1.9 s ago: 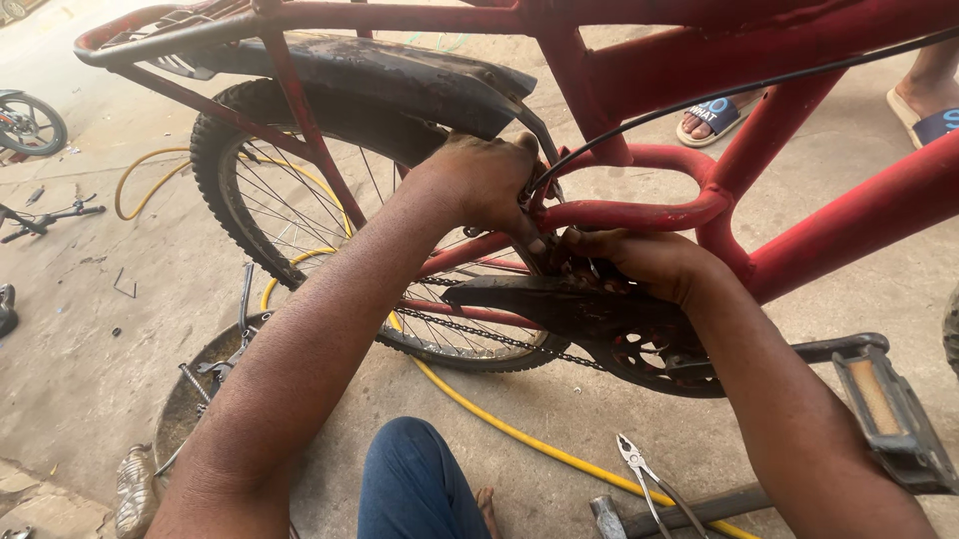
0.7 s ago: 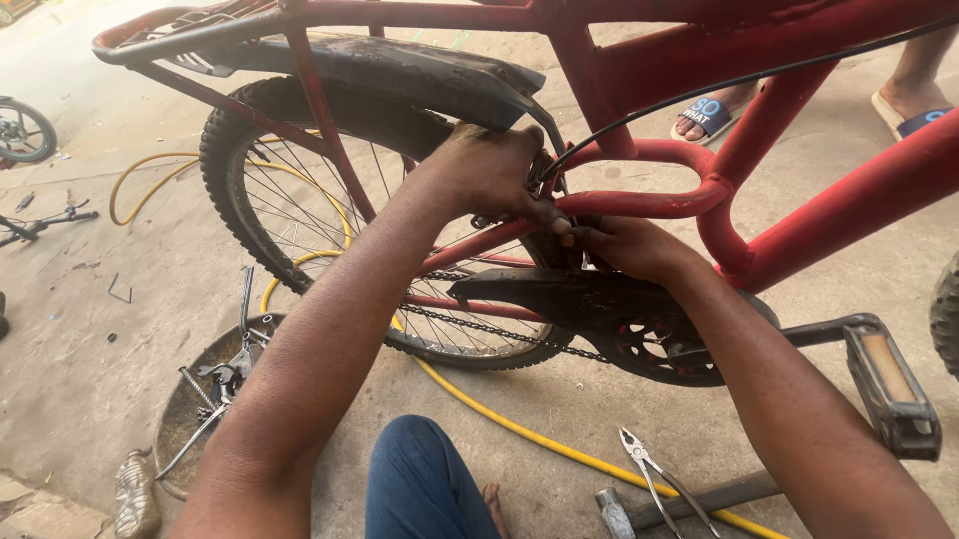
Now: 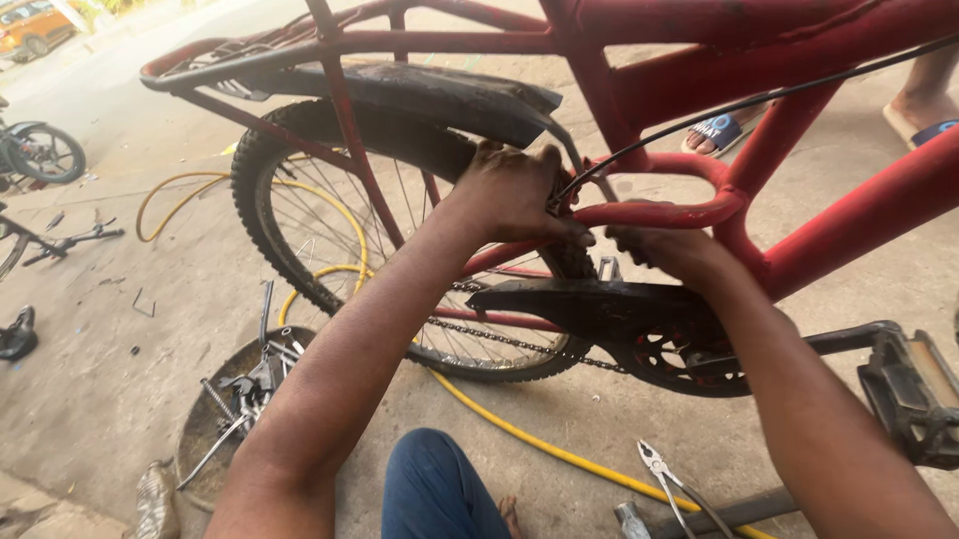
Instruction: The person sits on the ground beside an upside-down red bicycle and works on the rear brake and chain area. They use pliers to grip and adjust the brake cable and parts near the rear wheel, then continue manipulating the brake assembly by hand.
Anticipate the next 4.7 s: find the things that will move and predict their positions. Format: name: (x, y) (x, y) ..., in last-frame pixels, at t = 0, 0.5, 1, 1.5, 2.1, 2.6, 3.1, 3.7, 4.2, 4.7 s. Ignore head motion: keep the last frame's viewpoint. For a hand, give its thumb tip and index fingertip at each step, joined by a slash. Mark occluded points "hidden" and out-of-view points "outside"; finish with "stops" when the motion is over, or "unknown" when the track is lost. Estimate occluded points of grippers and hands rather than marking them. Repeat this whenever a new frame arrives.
small silver open-ended wrench: (611, 198) (594, 223) (593, 242) hidden hidden hidden hidden hidden hidden (603, 227)
left hand: (590, 244)/(547, 188) (582, 247)/(540, 194) (584, 244)/(542, 193) (589, 244)/(544, 194) (589, 244)/(543, 187) (590, 239)/(544, 181) (585, 235)/(554, 178) (582, 238)/(546, 183) (591, 228)/(548, 173) (566, 246)/(566, 173)
right hand: (617, 232)/(613, 236) (597, 226)/(579, 237) (583, 217)/(574, 244) (578, 233)/(562, 241) (582, 227)/(579, 223) (586, 218)/(584, 214) (599, 225)/(592, 211) (581, 217)/(585, 205) (601, 224)/(600, 216) (605, 217)/(602, 220)

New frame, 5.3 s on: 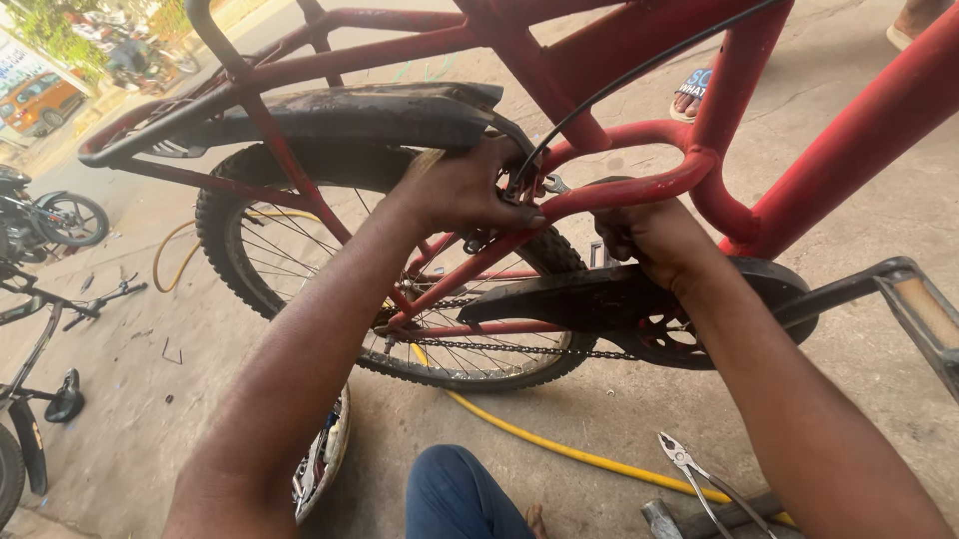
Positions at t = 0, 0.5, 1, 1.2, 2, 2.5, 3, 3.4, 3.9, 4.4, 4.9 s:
small silver open-ended wrench: (584, 204) (578, 194) (572, 213) (579, 199) (580, 170) (573, 165) (572, 164) (620, 148) (583, 174) (571, 179) (596, 189)
left hand: (542, 228)/(535, 171) (543, 229)/(532, 175) (552, 231)/(529, 173) (552, 229)/(533, 168) (557, 225)/(537, 159) (565, 226)/(542, 165) (570, 224)/(539, 166) (568, 228)/(537, 168) (573, 231)/(539, 165) (568, 229)/(536, 173) (568, 225)/(541, 173)
right hand: (596, 204)/(592, 209) (596, 187)/(576, 195) (576, 216)/(570, 210) (599, 213)/(591, 199) (607, 172)/(584, 163) (599, 150)/(594, 138) (593, 154)/(590, 153) (639, 161)/(641, 134) (596, 188)/(598, 181) (598, 197)/(583, 185) (566, 210)/(579, 194)

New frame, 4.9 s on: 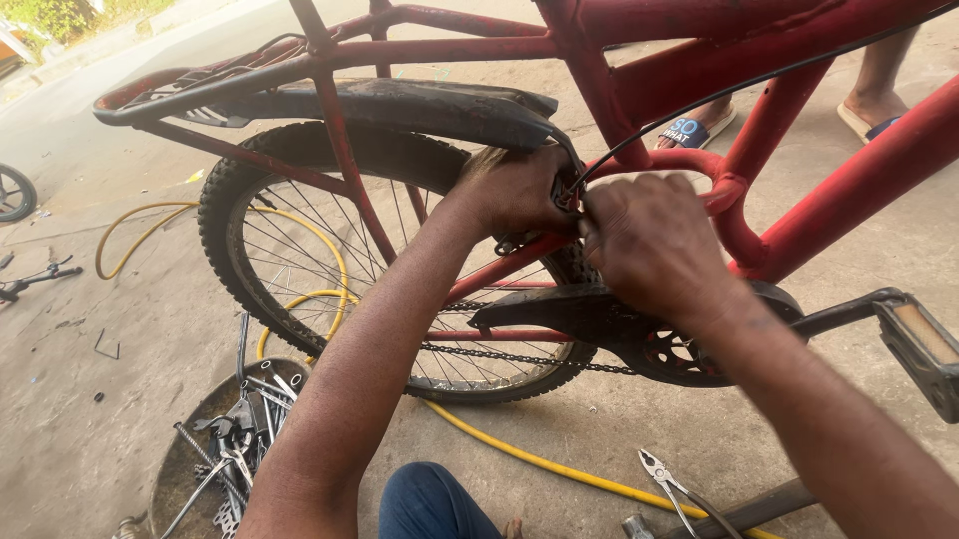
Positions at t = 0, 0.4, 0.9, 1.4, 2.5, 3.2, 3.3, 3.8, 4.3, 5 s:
small silver open-ended wrench: (626, 206) (647, 215) (612, 177) (616, 175) (652, 165) (602, 167) (606, 169) (629, 180) (624, 177) (595, 190)
left hand: (591, 237)/(564, 188) (586, 243)/(562, 181) (592, 246)/(562, 188) (588, 249)/(558, 198) (583, 239)/(561, 177) (580, 232)/(553, 191) (578, 222)/(560, 184) (590, 240)/(563, 184) stops
right hand: (594, 223)/(608, 209) (624, 203)/(631, 199) (632, 158)/(622, 168) (644, 158)/(633, 169) (663, 170)/(656, 170) (617, 151)/(606, 155) (589, 185)/(589, 184) (658, 150)/(639, 163) (651, 157)/(630, 160) (609, 196)/(592, 193)

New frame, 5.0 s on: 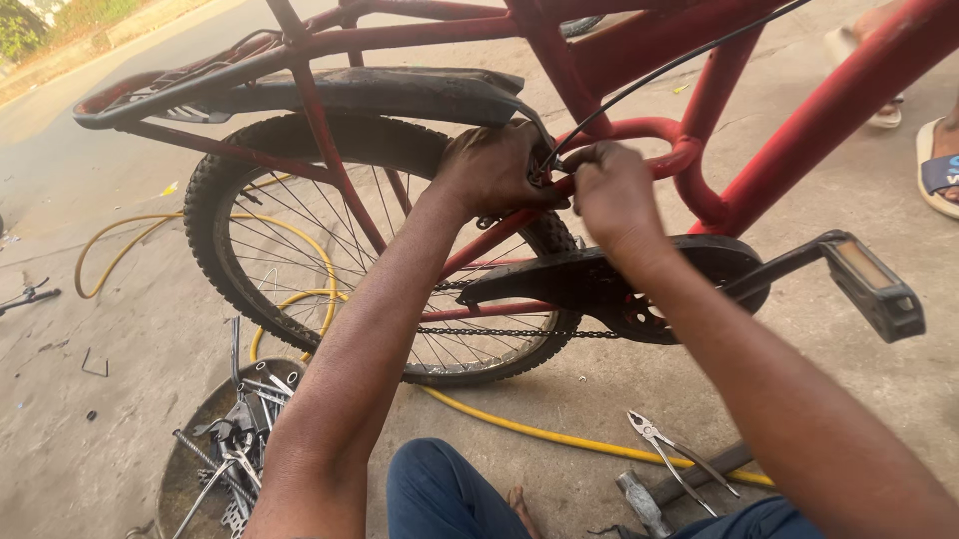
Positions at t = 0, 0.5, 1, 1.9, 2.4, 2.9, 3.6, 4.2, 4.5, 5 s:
small silver open-ended wrench: (566, 165) (566, 166) (605, 148) (593, 150) (575, 174) (627, 236) (582, 195) (578, 187) (578, 183) (582, 201)
right hand: (580, 168)/(564, 167) (573, 163)/(568, 161) (623, 138)/(613, 144) (622, 125)/(617, 133) (582, 176)/(609, 171) (664, 237)/(653, 232) (609, 196)/(613, 204) (608, 196)/(616, 200) (608, 194)/(608, 200) (586, 210)/(597, 207)

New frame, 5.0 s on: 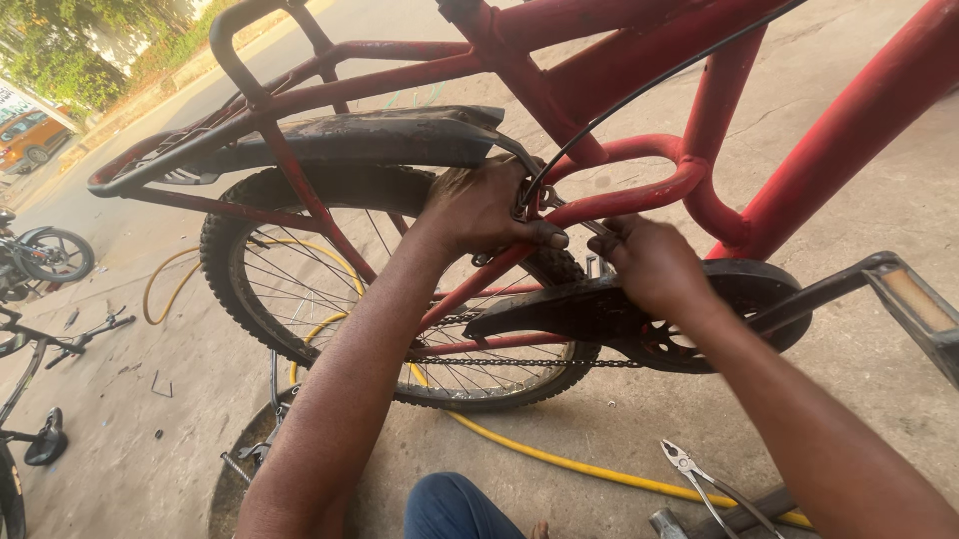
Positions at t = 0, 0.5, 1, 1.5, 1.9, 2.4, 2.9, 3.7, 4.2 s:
small silver open-ended wrench: (590, 223) (579, 199) stops
right hand: (594, 233)/(608, 228) (616, 208)/(616, 218) (614, 203)/(626, 212) (604, 213)/(593, 223) (608, 203)/(612, 214) (612, 200)/(625, 216) (610, 211)/(621, 218) (615, 206)/(610, 217) (622, 202)/(612, 217)

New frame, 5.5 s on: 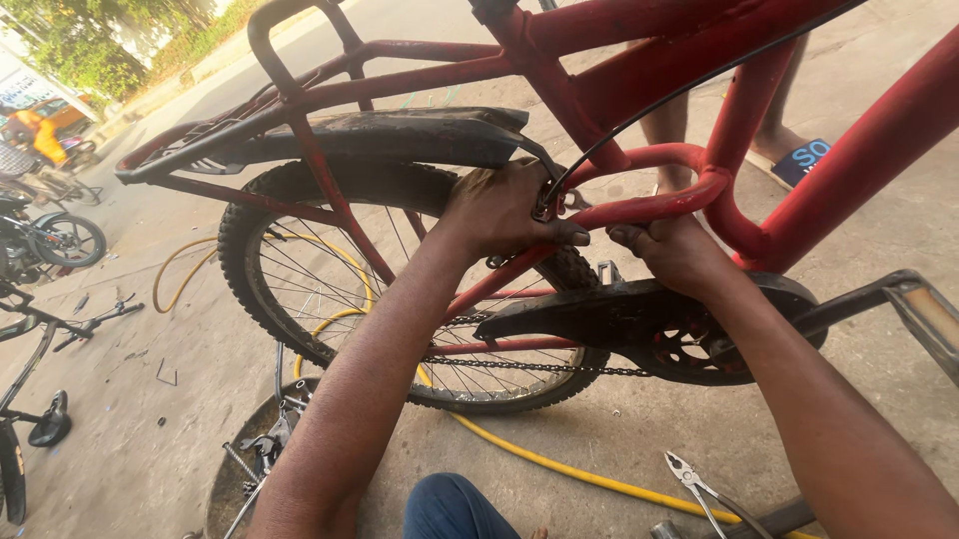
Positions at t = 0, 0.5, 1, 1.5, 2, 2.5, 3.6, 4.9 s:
left hand: (588, 248)/(546, 203) (593, 248)/(546, 200) (591, 249)/(544, 203) (592, 248)/(545, 202) (587, 251)/(546, 194) (591, 251)/(546, 198) (576, 257)/(524, 199) (577, 250)/(523, 208)
right hand: (614, 230)/(612, 222) (630, 212)/(628, 218) (622, 213)/(622, 219) (626, 208)/(613, 205) (614, 221)/(612, 232) (632, 228)/(630, 235) (624, 216)/(635, 220) (605, 221)/(593, 225)

